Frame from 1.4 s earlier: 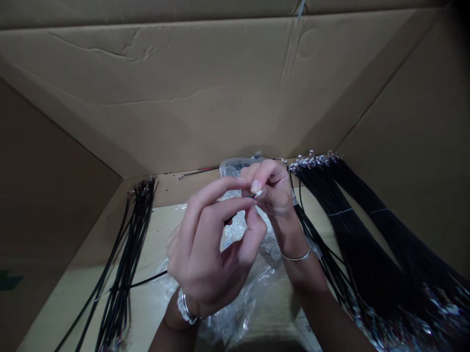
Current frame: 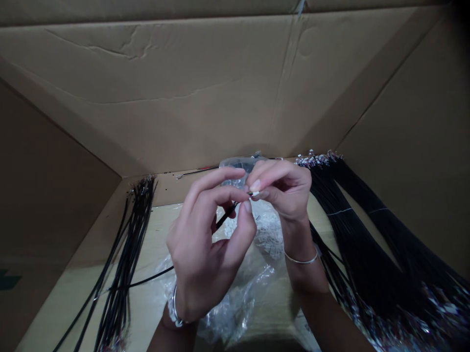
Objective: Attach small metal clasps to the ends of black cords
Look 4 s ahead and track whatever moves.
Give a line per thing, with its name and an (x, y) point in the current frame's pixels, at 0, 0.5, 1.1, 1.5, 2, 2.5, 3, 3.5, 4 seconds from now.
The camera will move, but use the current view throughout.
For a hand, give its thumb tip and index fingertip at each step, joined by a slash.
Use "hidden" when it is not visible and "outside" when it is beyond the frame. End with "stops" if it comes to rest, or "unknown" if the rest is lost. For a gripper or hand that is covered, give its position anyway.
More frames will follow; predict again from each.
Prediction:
black cord: (167, 271) (168, 273) (164, 277) (163, 279) (163, 280) (163, 278) (165, 274) (165, 268) (166, 267)
left hand: (237, 201)/(247, 200) (239, 199)/(245, 195) (240, 203)/(249, 200) (238, 204)/(249, 201) (243, 202)/(251, 204) (241, 201)/(249, 203) (244, 202)/(253, 203) (248, 203)/(264, 199) (253, 210)/(264, 203)
right hand: (249, 198)/(252, 191) (246, 193)/(252, 187) (246, 196)/(253, 189) (246, 198)/(252, 190) (250, 200)/(255, 195) (248, 200)/(252, 195) (255, 204)/(261, 194) (252, 206)/(256, 188) (258, 209)/(262, 188)

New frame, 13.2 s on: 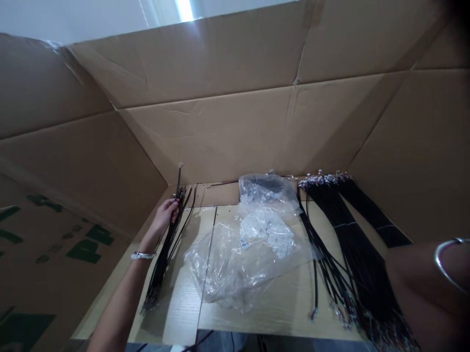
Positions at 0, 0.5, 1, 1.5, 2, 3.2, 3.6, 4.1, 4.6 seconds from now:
black cord: hidden (183, 234) (185, 247) (180, 249) (181, 248) (192, 240) (229, 197) (218, 206) (191, 221)
left hand: (181, 203)/(180, 202) (181, 246)/(183, 244) (185, 251)/(187, 251) (181, 257)/(183, 265) (181, 265)/(178, 277) (216, 183)/(222, 189) (226, 199)/(224, 205) (218, 208)/(217, 214) (240, 191)/(239, 200)

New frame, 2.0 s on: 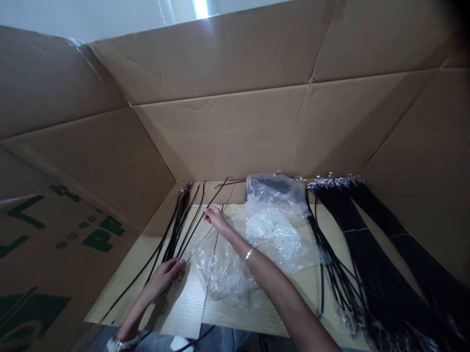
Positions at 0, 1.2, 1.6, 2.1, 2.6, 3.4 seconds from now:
black cord: (187, 243) (200, 236) (237, 195) (226, 204) (200, 217) (207, 205)
left hand: (187, 260)/(183, 272) (225, 181)/(229, 187) (234, 197)/(232, 204) (226, 206)/(224, 212) (249, 190)/(247, 199) (255, 190)/(255, 188)
right hand: (200, 208)/(200, 209) (196, 233)/(202, 237) (250, 191)/(246, 186) (247, 195)/(248, 198) (256, 178)/(249, 188) (255, 180)/(259, 198)

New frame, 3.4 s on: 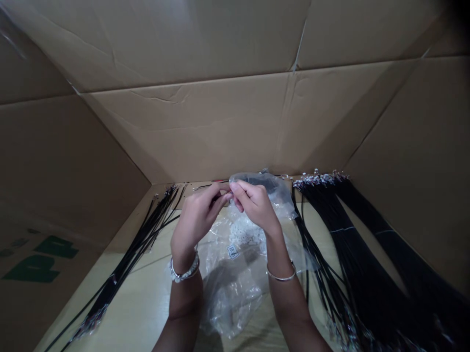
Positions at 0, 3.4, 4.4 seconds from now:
black cord: (170, 220) (151, 225) (214, 198)
left hand: (232, 196)/(233, 193) (216, 201)/(215, 204) (213, 197)/(214, 199)
right hand: (231, 184)/(239, 206) (233, 212)/(239, 213) (226, 184)/(221, 193)

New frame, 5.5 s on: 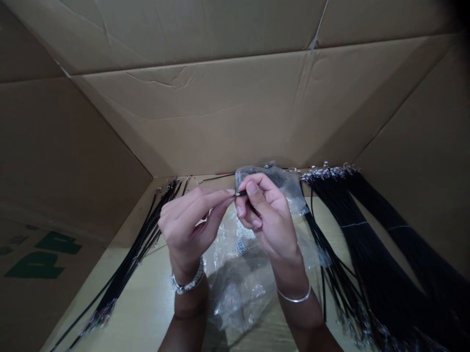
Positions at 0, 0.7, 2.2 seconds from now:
black cord: (234, 196) (235, 202) (170, 219)
small black sleeve: (243, 194) (241, 200) (238, 206)
left hand: (230, 195)/(233, 199) (237, 203)/(236, 202) (242, 212)/(239, 197)
right hand: (248, 181)/(243, 191) (242, 193)/(238, 203) (244, 208)/(248, 212)

